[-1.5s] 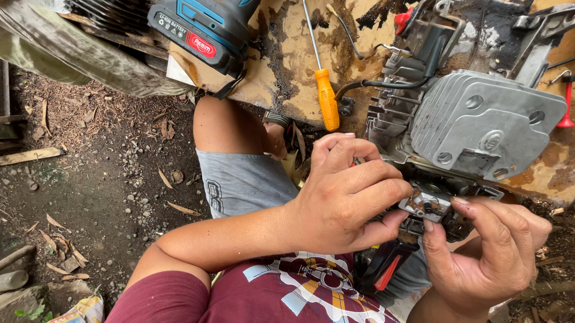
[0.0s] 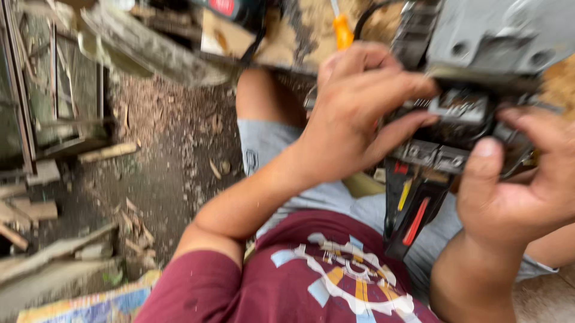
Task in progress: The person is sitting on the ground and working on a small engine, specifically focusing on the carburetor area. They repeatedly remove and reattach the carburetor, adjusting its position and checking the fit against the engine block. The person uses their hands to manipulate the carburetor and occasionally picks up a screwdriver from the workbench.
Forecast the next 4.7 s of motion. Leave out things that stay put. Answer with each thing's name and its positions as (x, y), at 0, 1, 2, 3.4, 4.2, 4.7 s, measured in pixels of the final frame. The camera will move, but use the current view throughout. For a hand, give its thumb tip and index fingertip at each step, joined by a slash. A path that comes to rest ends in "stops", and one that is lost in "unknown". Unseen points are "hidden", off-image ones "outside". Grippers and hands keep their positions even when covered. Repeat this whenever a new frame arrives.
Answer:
small silver metal carburetor: (461, 109) hidden (472, 101) (444, 78) (455, 91) (447, 96)
right hand: (482, 146)/(511, 130) (512, 144)/(535, 116) outside (528, 114)/(552, 86) (508, 114)/(548, 60) (497, 115)/(525, 65)

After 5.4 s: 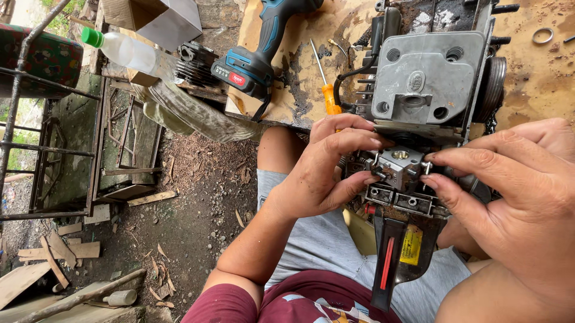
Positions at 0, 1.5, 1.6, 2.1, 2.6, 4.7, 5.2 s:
small silver metal carburetor: (399, 167) (404, 178) (404, 179) (402, 175) (403, 186) (422, 216) (424, 235)
left hand: (371, 178)/(373, 143) (383, 192)/(399, 157) (382, 193)/(399, 159) (379, 190)/(390, 159) (372, 199)/(384, 197) (385, 191)/(377, 206) (381, 202)/(386, 216)
right hand: (430, 179)/(439, 154) (433, 179)/(433, 165) (433, 179)/(437, 170) (436, 180)/(445, 174) (435, 205)/(434, 192) (448, 245)/(464, 233) (455, 244)/(466, 234)

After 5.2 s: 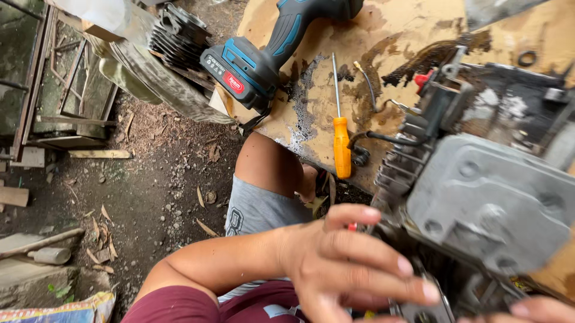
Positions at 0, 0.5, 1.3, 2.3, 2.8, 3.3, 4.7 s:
small silver metal carburetor: (426, 311) (441, 322) outside outside outside (427, 292) (440, 322)
left hand: (399, 291)/(402, 318) (376, 283)/(394, 305) (386, 294)/(386, 311) (386, 305)/outside (360, 308)/(406, 313) (367, 289)/(394, 303) (402, 291)/outside
right hand: (443, 298)/(461, 299) outside outside outside outside unknown

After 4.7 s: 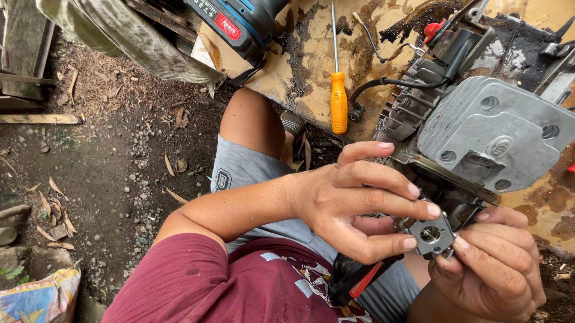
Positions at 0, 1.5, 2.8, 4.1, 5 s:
small silver metal carburetor: (430, 235) (430, 214) (426, 217) (422, 216) (410, 210)
left hand: (399, 217)/(403, 247) (391, 219)/(418, 224) (396, 219)/(432, 206) (390, 216)/(428, 206) (384, 213)/(422, 198)
right hand: (439, 244)/(463, 242) (456, 247)/(487, 226) (475, 233)/(503, 217) (480, 243)/(464, 202) (469, 228)/(480, 208)

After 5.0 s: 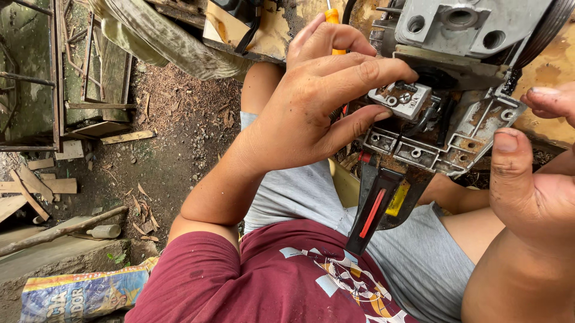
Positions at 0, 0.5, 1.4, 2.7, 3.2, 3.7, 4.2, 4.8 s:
small silver metal carburetor: (402, 99) (403, 103) (405, 110) (398, 111) (399, 114) (401, 112) (412, 100) (411, 90)
left hand: (379, 115)/(406, 73) (382, 121)/(400, 75) (377, 122)/(390, 82) (374, 123)/(381, 86) (374, 123)/(383, 88) (373, 124)/(399, 81) (388, 116)/(416, 71) (391, 108)/(420, 61)
right hand: (513, 144)/(528, 120) (494, 150)/(509, 133) (467, 164)/(469, 150) (468, 161)/(479, 148) (460, 168)/(472, 153) (513, 165)/(518, 151) (453, 125)/(465, 95) (458, 110)/(468, 90)

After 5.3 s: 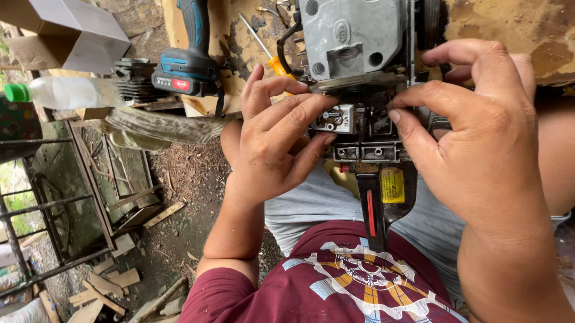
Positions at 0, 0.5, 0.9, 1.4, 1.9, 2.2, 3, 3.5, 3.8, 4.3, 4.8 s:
small silver metal carburetor: (337, 118) (343, 114) (349, 120) (350, 127) (349, 123) (354, 122) (368, 113) (358, 115) (358, 111) (358, 113) (357, 115)
left hand: (333, 135)/(330, 98) (338, 130)/(335, 91) (343, 137)/(339, 97) (342, 144)/(341, 103) (338, 143)/(335, 103) (341, 139)/(340, 101) (335, 125)/(363, 87) (337, 128)/(360, 90) (337, 130)/(358, 87) (345, 129)/(355, 88) (344, 131)/(355, 90)
right hand: (402, 117)/(402, 106) (400, 116)/(400, 103) (392, 114)/(402, 103) (395, 117)/(399, 99) (393, 113)/(398, 102) (395, 118)/(398, 106) (385, 117)/(393, 109) (391, 123)/(393, 115) (393, 121)/(395, 113) (393, 117)/(394, 109) (414, 121)/(394, 99)

